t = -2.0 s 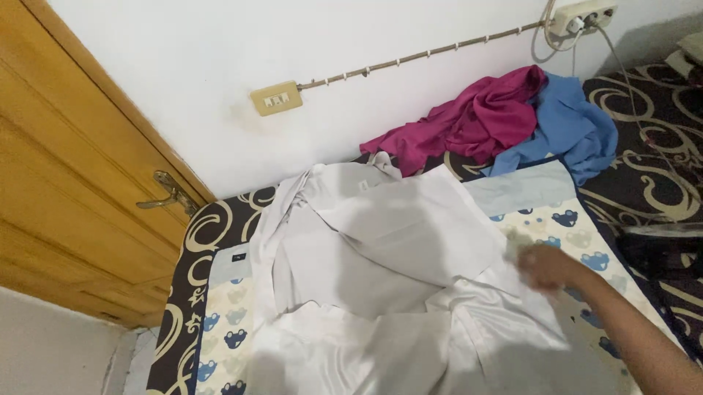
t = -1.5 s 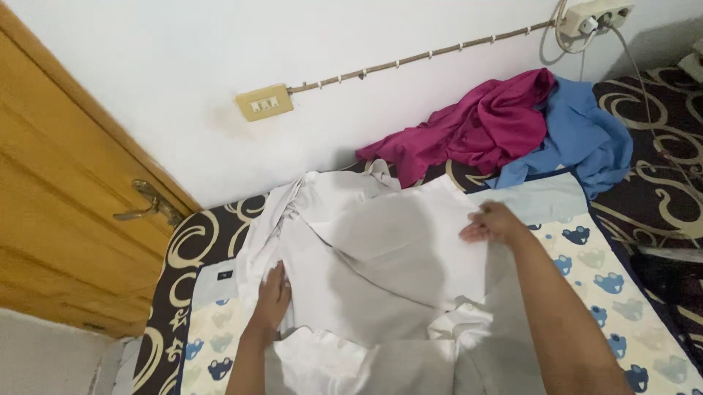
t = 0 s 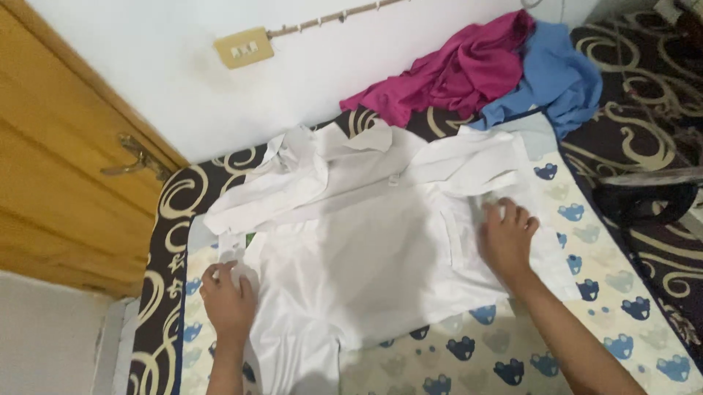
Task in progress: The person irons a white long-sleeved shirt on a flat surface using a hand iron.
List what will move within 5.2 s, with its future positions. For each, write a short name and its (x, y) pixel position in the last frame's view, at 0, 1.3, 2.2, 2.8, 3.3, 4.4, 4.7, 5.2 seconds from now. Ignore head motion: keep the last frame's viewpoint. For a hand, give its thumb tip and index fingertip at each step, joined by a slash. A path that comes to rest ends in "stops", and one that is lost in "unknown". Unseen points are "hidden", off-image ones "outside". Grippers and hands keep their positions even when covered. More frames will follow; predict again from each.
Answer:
white long-sleeved shirt: (368, 241) (361, 258) (369, 261) (371, 267) (382, 267) (372, 266) (373, 258) (386, 256)
left hand: (245, 278)/(232, 260) (241, 358)/(239, 361) (330, 383)/(337, 372) (437, 297)/(450, 278) (463, 295)/(458, 264) (417, 327)/(410, 297) (452, 327)/(443, 293) (505, 310)/(491, 275)
right hand: (483, 231)/(484, 206) outside (538, 340)/(530, 303) (521, 251)/(532, 248) (469, 297)/(458, 284) (494, 261)/(498, 249) (530, 245)/(533, 252) (567, 263)/(579, 266)

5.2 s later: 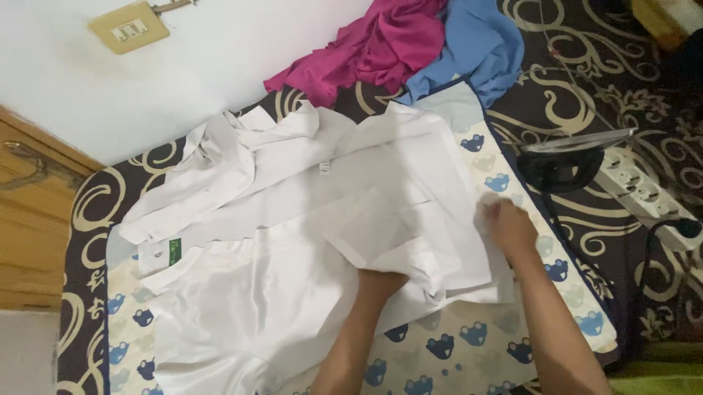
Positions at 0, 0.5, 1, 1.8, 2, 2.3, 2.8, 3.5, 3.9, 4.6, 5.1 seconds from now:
white long-sleeved shirt: (305, 233) (297, 239) (306, 239) (306, 238) (307, 247) (300, 246) (306, 246) (298, 243) (301, 239) (301, 253) (307, 254)
left hand: (423, 267)/(408, 236) (456, 251)/(431, 212) (443, 238)/(444, 213) (404, 205)/(408, 186) (241, 234)/(246, 225) (180, 295)/(164, 282) (143, 306)/(136, 312) (166, 348)/(160, 373) (155, 382)/(155, 394) outside outside
right hand: (481, 210)/(493, 210) (452, 231)/(456, 217) (458, 255)/(462, 246) (505, 249)/(509, 230) (454, 205)/(451, 194) (423, 192)/(419, 179) (434, 191)/(437, 178) (435, 202)/(440, 189) (489, 240)/(536, 240) (500, 263)/(520, 266) (504, 280)/(515, 249)

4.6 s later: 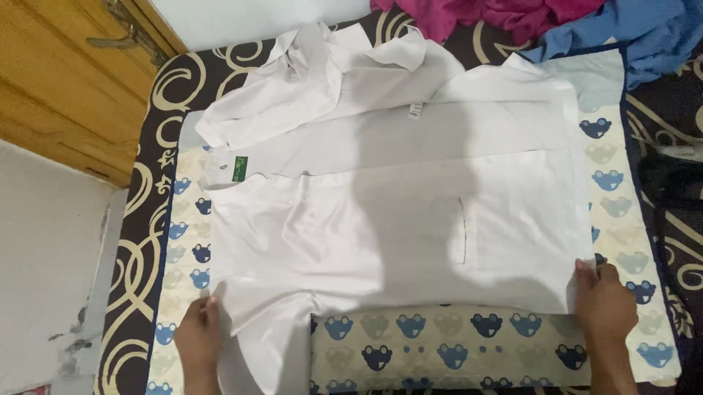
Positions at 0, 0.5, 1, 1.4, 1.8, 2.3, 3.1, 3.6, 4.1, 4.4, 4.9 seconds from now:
white long-sleeved shirt: (376, 184) (378, 188) (379, 193) (380, 189) (379, 188) (382, 189) (381, 192) (372, 196) (375, 195) (375, 197) (377, 201)
left hand: (213, 296)/(208, 303) (224, 336)/(202, 336) (246, 207)/(237, 188) (253, 199)/(244, 179) (370, 330)/(375, 320) (360, 322)/(364, 306) (339, 317)/(336, 306) (262, 222)/(258, 199) (309, 211)/(307, 196) (281, 284)/(266, 282) (298, 243)/(305, 233)
right hand: (577, 264)/(597, 274) (576, 282)/(602, 256) (544, 185)/(531, 163) (545, 180)/(550, 155) (429, 329)/(414, 313) (440, 326)/(436, 311) (530, 302)/(515, 271) (536, 211)/(537, 210) (538, 195)/(530, 182) (571, 318)/(563, 316) (571, 262)/(566, 242)

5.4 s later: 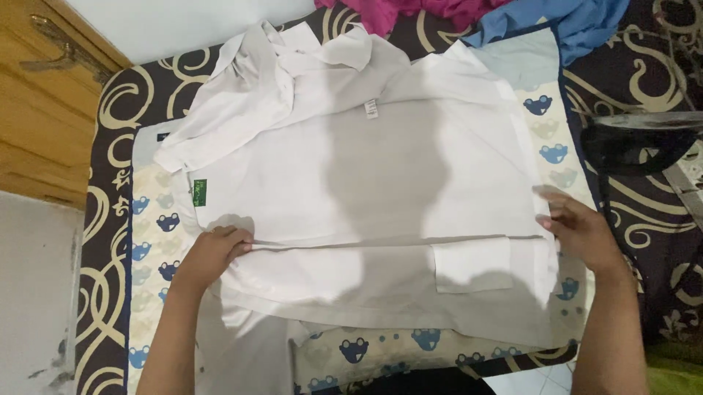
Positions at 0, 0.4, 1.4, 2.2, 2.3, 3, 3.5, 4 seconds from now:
white long-sleeved shirt: (341, 195) (343, 193) (347, 196) (348, 197) stops
left hand: (251, 247)/(248, 241) (232, 249)/(245, 242) (247, 249)/(253, 244) (382, 234)/(379, 232) (384, 232)/(377, 230) (410, 230)/(404, 231) (336, 243)/(331, 241) (244, 247)/(238, 243)
right hand: (539, 222)/(547, 193) (542, 224)/(539, 206) (547, 218)/(551, 206) (453, 227)/(453, 226) (451, 223)/(462, 220) (534, 127)/(532, 126) (481, 234)/(480, 224) (524, 220)/(526, 215)

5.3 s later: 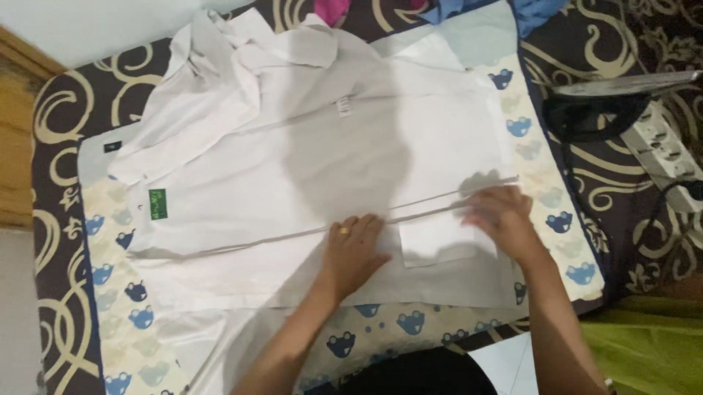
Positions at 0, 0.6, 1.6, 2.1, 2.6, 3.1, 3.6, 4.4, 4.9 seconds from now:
white long-sleeved shirt: (313, 187) (312, 183) (320, 178) (318, 183) (316, 184) (319, 184) (324, 183) (322, 187) (331, 181)
black and silver hand iron: (601, 108) (601, 108) (497, 195) (489, 191) (476, 192) (471, 192) (464, 195) (429, 206) (375, 223)
left hand: (386, 257)/(378, 222) (424, 223)/(422, 222) (414, 208)/(405, 201) (373, 213)/(363, 215) (301, 238)/(293, 232) (217, 249)/(213, 244) (196, 243)/(182, 222) (215, 246)/(171, 219) (207, 250)/(172, 220)
right hand: (473, 214)/(471, 201) (566, 170)/(591, 158) (473, 214)/(506, 198) (465, 201)/(498, 193) (453, 201)/(485, 193) (448, 202)/(479, 194) (440, 207)/(472, 199) (402, 214)/(435, 207) (347, 235)/(378, 224)

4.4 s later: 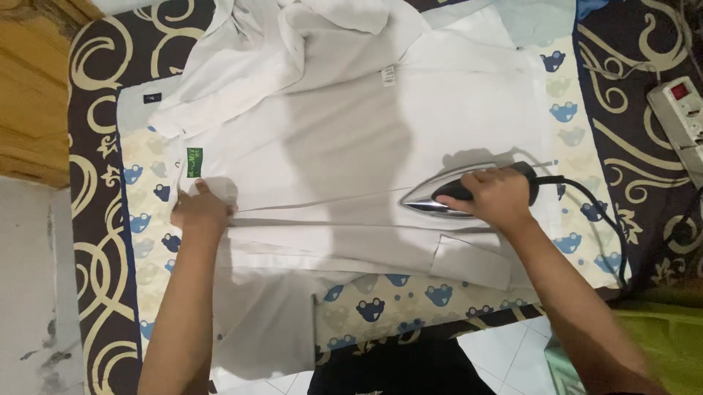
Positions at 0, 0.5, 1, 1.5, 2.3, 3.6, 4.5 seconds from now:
white long-sleeved shirt: (351, 159) (360, 155) (353, 161) (350, 160) (357, 157) (351, 144) (345, 152)
black and silver hand iron: (469, 191) (411, 202) (340, 210) (286, 211) (296, 218) (264, 202) (247, 212)
left hand: (239, 208)/(196, 177) (230, 211)/(196, 178) (230, 215)/(192, 200) (190, 210)/(189, 192) (166, 191)/(163, 210) (163, 179)/(151, 173) (170, 241)/(170, 234)
right hand: (440, 197)/(475, 192) (381, 212)/(413, 203) (305, 231)/(335, 210) (245, 223)/(273, 207) (258, 234)/(289, 217) (219, 215)/(247, 201) (194, 217)/(225, 207)

